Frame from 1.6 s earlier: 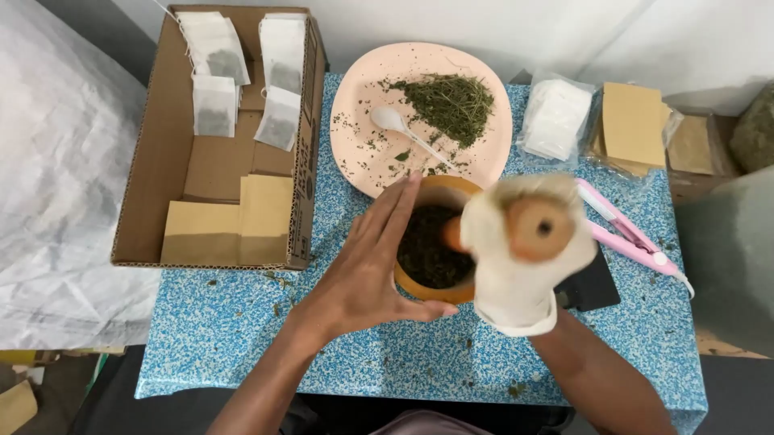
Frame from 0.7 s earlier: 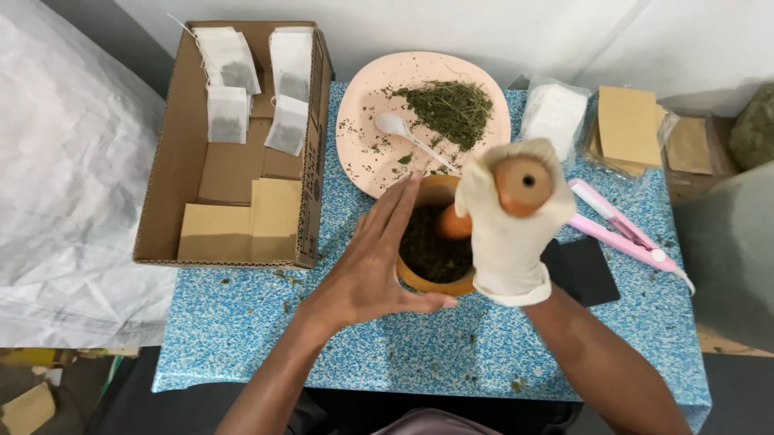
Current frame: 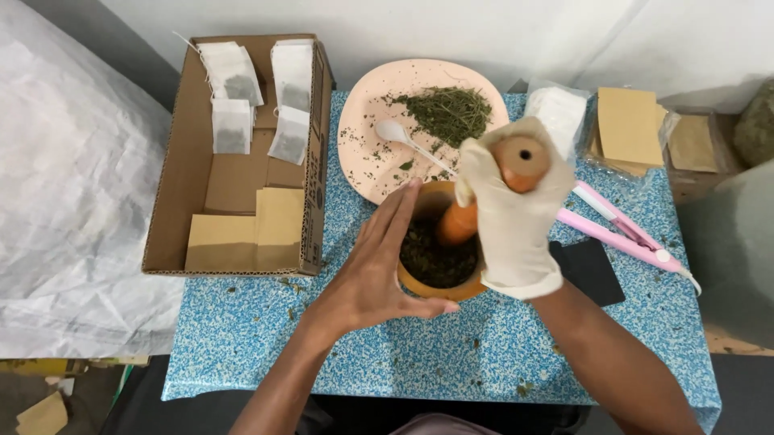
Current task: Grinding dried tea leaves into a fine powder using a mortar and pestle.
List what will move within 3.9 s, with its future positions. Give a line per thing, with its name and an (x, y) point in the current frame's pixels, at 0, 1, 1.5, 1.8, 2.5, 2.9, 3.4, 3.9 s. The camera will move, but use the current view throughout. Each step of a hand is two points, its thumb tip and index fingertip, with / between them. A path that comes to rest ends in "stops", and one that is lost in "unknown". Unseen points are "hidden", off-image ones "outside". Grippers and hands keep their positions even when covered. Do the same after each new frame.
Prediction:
wooden pestle: (490, 196) (476, 215) (491, 202) (479, 201) (476, 207) (448, 216) (466, 229) (486, 223)
right hand: (463, 146)/(478, 152) (423, 196)/(444, 200) (448, 172)/(466, 173) (458, 161)/(474, 161) (456, 156)/(464, 166) (408, 166)/(425, 184) (433, 197)/(448, 210) (464, 190)/(485, 191)

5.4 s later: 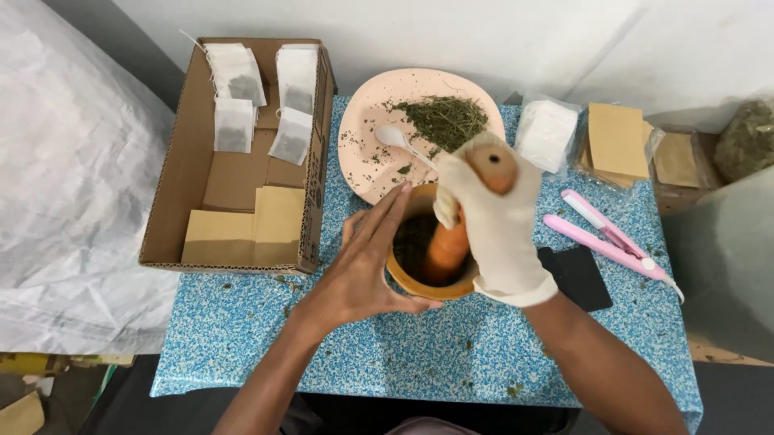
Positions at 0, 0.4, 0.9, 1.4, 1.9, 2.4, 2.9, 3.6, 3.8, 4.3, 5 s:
wooden pestle: (466, 219) (451, 188) (480, 220) (464, 210) (461, 205) (442, 210) (461, 227) (446, 201) (458, 201) (449, 206) (463, 200)
right hand: (436, 162)/(454, 182) (425, 130)/(440, 139) (456, 183)/(467, 216) (435, 176)/(444, 178) (428, 178)/(446, 190) (416, 173)/(429, 186) (417, 201)/(432, 215) (394, 166)/(414, 170) (410, 169)/(434, 173) (417, 195)/(431, 197) (424, 174)/(430, 179)

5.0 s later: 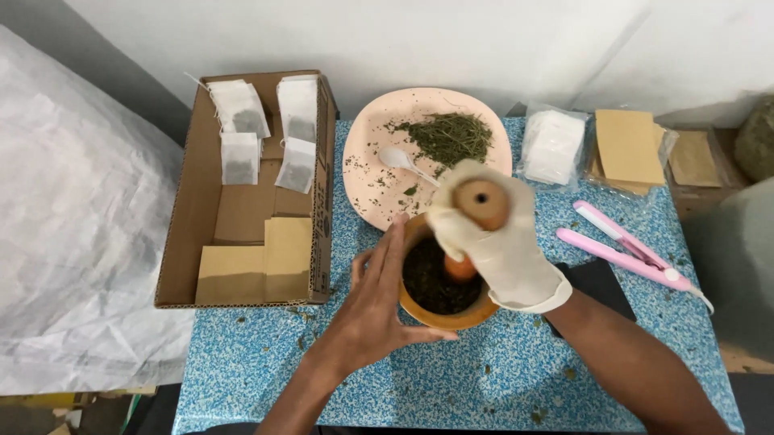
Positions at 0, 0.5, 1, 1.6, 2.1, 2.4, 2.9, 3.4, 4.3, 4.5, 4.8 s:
wooden pestle: (470, 234) (491, 255) (448, 254) (450, 225) (442, 245) (415, 269) (439, 283) (458, 237) (472, 226) (466, 228) (474, 218)
left hand: (453, 346)/(398, 219) (456, 346)/(402, 218) (454, 346)/(399, 219) (454, 347)/(401, 219) (456, 346)/(405, 222) (450, 349)/(431, 254) (451, 335)/(419, 232) (456, 347)/(403, 217) (476, 336)/(467, 217) (477, 332)/(461, 225) (478, 319)/(454, 202)
right hand: (429, 209)/(436, 215) (482, 232)/(486, 245) (399, 226)/(409, 239) (414, 197)/(427, 205) (399, 254)/(409, 254) (358, 295)/(395, 281) (389, 315)/(408, 302) (436, 205)/(450, 213) (429, 222)/(447, 205) (427, 217)/(431, 209) (449, 179)/(457, 186)

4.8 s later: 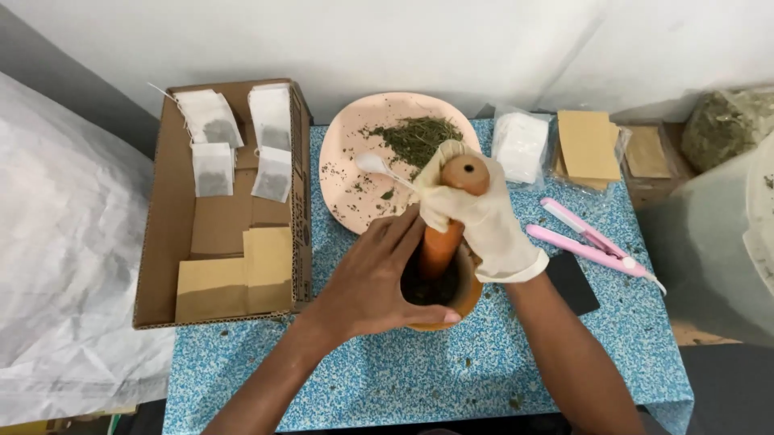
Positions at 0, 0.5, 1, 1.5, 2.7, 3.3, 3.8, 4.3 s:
wooden pestle: (447, 226) (444, 214) (442, 216) (442, 216) (438, 247) (449, 246) (460, 249) (475, 263)
left hand: (456, 319)/(429, 208) (433, 266)/(430, 218) (430, 257)/(427, 207) (433, 259)/(426, 210) (405, 248)/(408, 195) (392, 253)/(399, 194) (388, 249)/(401, 199) (386, 248)/(401, 199)
right hand: (422, 191)/(430, 197) (418, 229)/(395, 190) (427, 265)/(443, 198) (443, 324)/(447, 269) (413, 208)/(423, 215) (447, 186)/(453, 203) (448, 207)/(458, 221) (466, 217)/(466, 234)

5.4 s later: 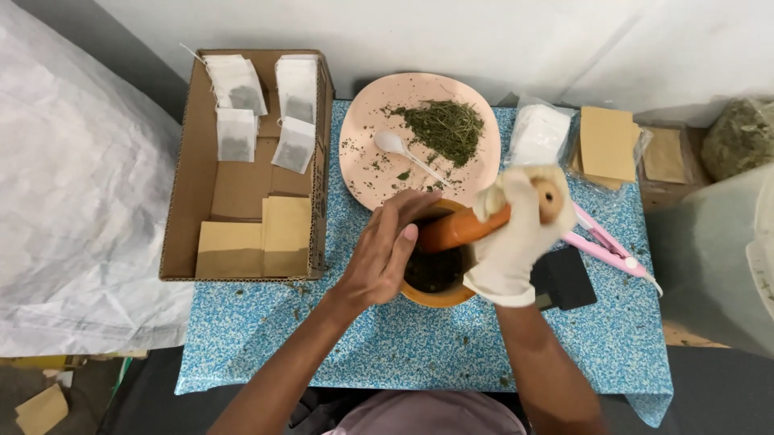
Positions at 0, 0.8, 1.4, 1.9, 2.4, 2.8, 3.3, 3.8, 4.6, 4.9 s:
wooden pestle: (483, 221) (477, 209) (486, 225) (488, 249) (496, 246) (479, 238) (483, 258) (475, 237) (478, 227) (474, 226)
right hand: (511, 171)/(510, 185) (492, 160)/(490, 168) (438, 194)/(447, 202) (487, 200)/(491, 206) (477, 204)/(483, 210) (491, 193)/(490, 203) (467, 227)/(477, 236) (490, 189)/(491, 203) (478, 182)/(483, 195) (484, 180)/(487, 192)

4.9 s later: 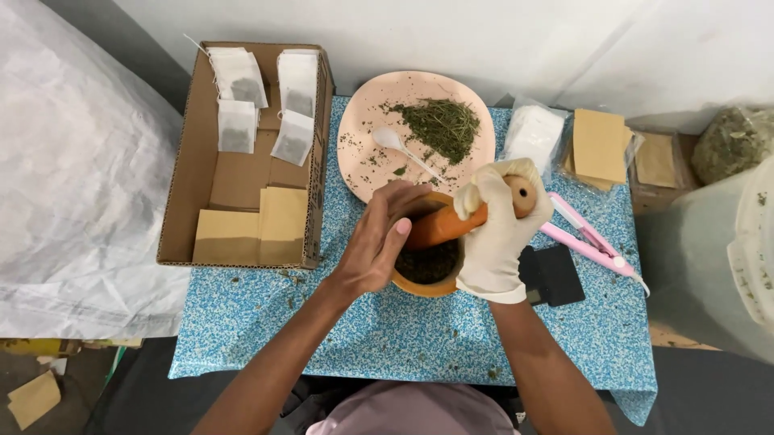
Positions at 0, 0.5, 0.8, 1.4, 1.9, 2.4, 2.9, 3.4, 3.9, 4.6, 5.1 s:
wooden pestle: (466, 216) (485, 227) (466, 211) (459, 211) (453, 209) (455, 215) (474, 222) (456, 213) (442, 217) (463, 224) (457, 219)
right hand: (476, 171)/(479, 183) (482, 180)/(485, 189) (478, 165)/(478, 166) (407, 185)/(420, 192) (435, 162)/(434, 177) (422, 175)/(425, 182) (460, 174)/(459, 184) (448, 170)/(447, 183) (418, 169)/(422, 177) (462, 185)/(460, 196) (413, 192)/(421, 198)

